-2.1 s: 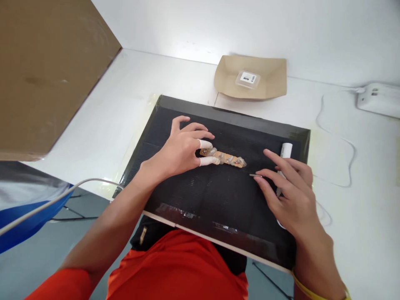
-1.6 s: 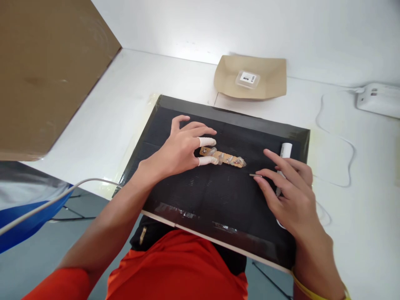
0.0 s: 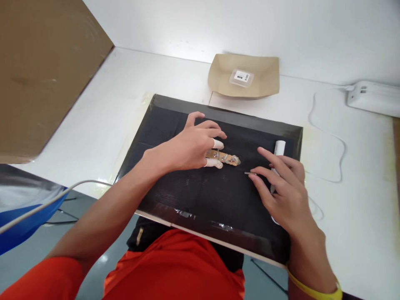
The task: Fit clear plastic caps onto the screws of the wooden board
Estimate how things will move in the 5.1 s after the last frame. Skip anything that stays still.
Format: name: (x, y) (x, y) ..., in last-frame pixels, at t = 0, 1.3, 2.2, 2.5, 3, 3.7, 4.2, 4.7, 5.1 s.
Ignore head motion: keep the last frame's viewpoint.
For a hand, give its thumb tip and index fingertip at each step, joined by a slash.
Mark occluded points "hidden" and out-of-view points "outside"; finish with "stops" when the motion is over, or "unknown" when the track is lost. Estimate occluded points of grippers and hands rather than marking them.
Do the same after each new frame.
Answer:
left hand: (217, 160)/(217, 153) (217, 163)/(217, 153) (216, 162)/(216, 153) (216, 168)/(218, 148) (189, 152)/(189, 130) (195, 144)/(191, 140) (191, 155)/(187, 143) (192, 152)/(188, 146) (194, 153)/(189, 142)

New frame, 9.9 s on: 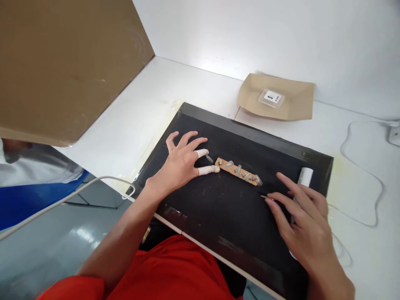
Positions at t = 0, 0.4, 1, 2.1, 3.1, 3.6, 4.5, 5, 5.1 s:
small metal rod: (266, 197) (265, 198) (267, 199) (267, 200) (265, 199) (266, 201) (263, 202) (261, 207) (261, 208)
left hand: (214, 166)/(207, 156) (212, 162)/(208, 158) (210, 163)/(211, 160) (215, 155)/(215, 156) (219, 162)/(222, 164) (207, 163)/(208, 165) (202, 168)/(206, 155) (204, 163)/(206, 149) (205, 161)/(206, 151)
right hand: (270, 198)/(270, 195) (270, 198)/(270, 194) (271, 199)/(271, 194) (271, 200)/(270, 194) (269, 200)/(268, 194) (270, 202)/(269, 196) (265, 203)/(265, 197) (267, 210)/(265, 203) (267, 211)/(265, 204)

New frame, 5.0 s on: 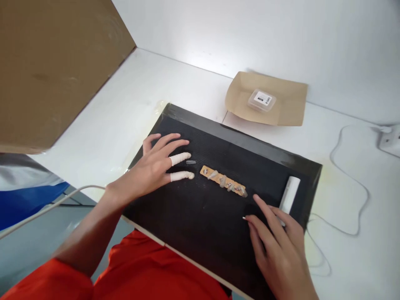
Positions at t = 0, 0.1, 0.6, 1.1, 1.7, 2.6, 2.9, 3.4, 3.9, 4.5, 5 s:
left hand: (189, 173)/(190, 158) (189, 170)/(191, 160) (185, 167)/(185, 164) (188, 175)/(188, 154) (189, 177)/(185, 152) (189, 175)/(186, 151) (190, 175)/(185, 152) (186, 171)/(182, 149) (201, 188)/(214, 172) (204, 174)/(211, 168) (202, 173)/(205, 151)
right hand: (252, 221)/(249, 216) (252, 222)/(249, 216) (259, 228)/(258, 221) (228, 161)/(216, 162) (210, 167)/(203, 170) (206, 162)/(204, 170) (207, 158)/(208, 161) (213, 159)/(205, 162) (168, 243)/(151, 227) (135, 241)/(124, 233) (195, 225)/(192, 220)

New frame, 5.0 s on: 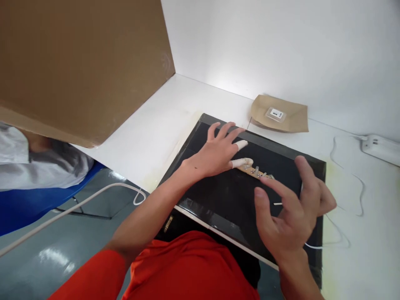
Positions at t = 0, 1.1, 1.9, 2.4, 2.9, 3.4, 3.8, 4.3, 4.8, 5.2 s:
left hand: (246, 159)/(244, 145) (241, 166)/(251, 163) (242, 167)/(249, 164) (242, 167)/(249, 163) (242, 166)/(246, 162) (241, 167)/(250, 162) (243, 167)/(250, 163) (242, 165)/(248, 164) (242, 162)/(248, 164) (247, 170)/(250, 164)
right hand: (257, 188)/(259, 180) (218, 221)/(214, 215) stops

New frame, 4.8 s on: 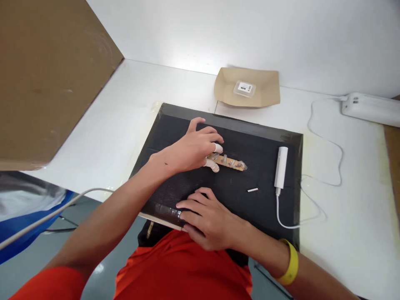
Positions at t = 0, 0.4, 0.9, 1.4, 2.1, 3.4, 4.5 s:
left hand: (210, 154)/(216, 155) (216, 162)/(218, 155) (215, 161)/(213, 154) (210, 155)/(211, 156) (217, 163)/(213, 154) (211, 159)/(219, 152) (214, 164)/(216, 156)

